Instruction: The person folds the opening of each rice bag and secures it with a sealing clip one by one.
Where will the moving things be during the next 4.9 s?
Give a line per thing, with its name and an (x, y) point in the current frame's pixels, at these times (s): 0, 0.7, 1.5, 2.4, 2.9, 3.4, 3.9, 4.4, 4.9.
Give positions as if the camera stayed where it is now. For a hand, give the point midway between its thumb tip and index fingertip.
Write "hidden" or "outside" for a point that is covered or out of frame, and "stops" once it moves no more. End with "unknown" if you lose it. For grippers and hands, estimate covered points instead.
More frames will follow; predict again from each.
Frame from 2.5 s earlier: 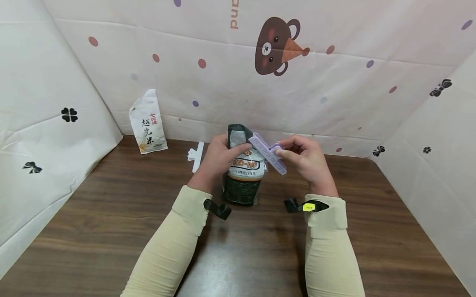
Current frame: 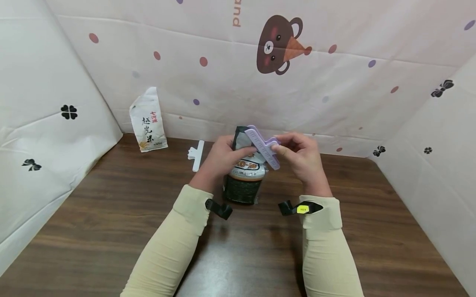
green and white rice bag: (245, 168) (244, 169) (244, 168) (244, 164) (244, 164) (246, 163) (261, 152) (281, 139) (285, 137)
purple sealing clip: (264, 148) (262, 146) (260, 144) (259, 135) (256, 135) (259, 132) (273, 121) (293, 111) (298, 109)
left hand: (259, 147) (259, 147) (257, 146) (242, 142) (235, 144) (239, 137) (255, 127) (276, 117) (282, 112)
right hand: (276, 143) (275, 142) (272, 139) (267, 149) (266, 146) (267, 140) (280, 131) (300, 118) (305, 116)

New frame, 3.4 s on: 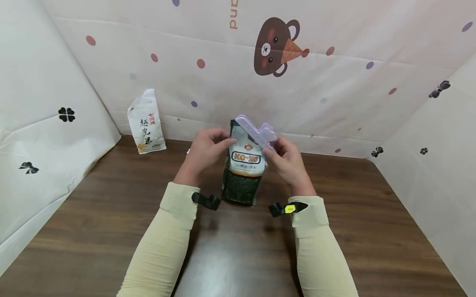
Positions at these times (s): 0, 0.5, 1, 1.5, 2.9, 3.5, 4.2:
green and white rice bag: (244, 165) (258, 154) (278, 142) (282, 139) stops
purple sealing clip: (257, 134) (271, 123) (290, 113) (295, 111) stops
left hand: (237, 139) (253, 129) (274, 118) (280, 113) (267, 117) (245, 121) (200, 124)
right hand: (265, 142) (278, 133) (298, 120) (303, 118) (311, 117) (299, 131) (248, 135)

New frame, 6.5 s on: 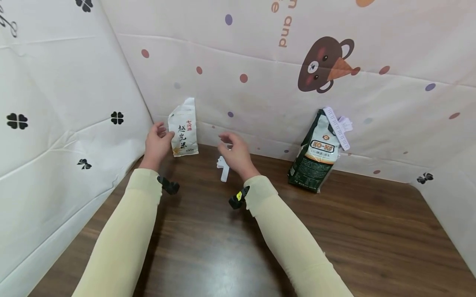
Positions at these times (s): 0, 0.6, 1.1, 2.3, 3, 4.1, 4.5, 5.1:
small white rice bag: (183, 130) (183, 130) (184, 134) (185, 144) (181, 156) (211, 162) (224, 164) (247, 171)
left hand: (166, 125) (167, 117) (172, 125) (171, 139) (168, 141) (199, 145) (214, 147) (238, 154)
right hand: (220, 140) (209, 138) (201, 137) (195, 131) (193, 128) (227, 132) (243, 136) (270, 143)

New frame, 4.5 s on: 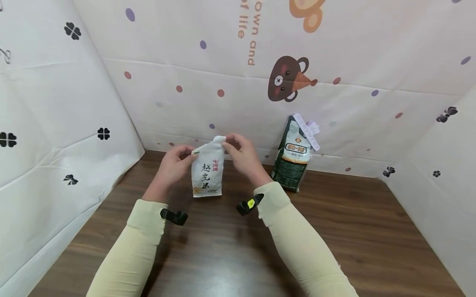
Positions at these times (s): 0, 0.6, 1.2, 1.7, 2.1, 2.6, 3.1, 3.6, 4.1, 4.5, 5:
small white rice bag: (207, 169) (229, 174) (244, 179) (248, 182) (248, 182) (248, 184) stops
left hand: (197, 154) (220, 158) (236, 163) (242, 166) (244, 163) (249, 167) (249, 170) (247, 176) stops
right hand: (223, 142) (247, 147) (264, 153) (268, 159) (262, 158) (253, 162) (253, 163) (251, 165) (249, 165) stops

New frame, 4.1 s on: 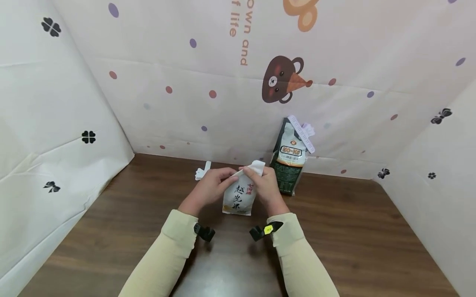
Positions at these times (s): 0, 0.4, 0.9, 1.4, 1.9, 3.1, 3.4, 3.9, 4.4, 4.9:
left hand: (240, 179) (239, 179) (237, 179) (236, 177) (236, 179) (238, 177) (238, 177) (238, 176) (237, 176) (225, 166)

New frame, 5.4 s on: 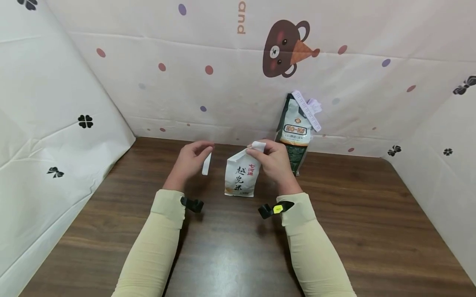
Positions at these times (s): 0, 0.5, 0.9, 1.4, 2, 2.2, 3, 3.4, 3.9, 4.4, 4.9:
left hand: (213, 146) (207, 144) (202, 143) (201, 146) (202, 150) (202, 153) (200, 154) (201, 153) (201, 152) (204, 152) (206, 156)

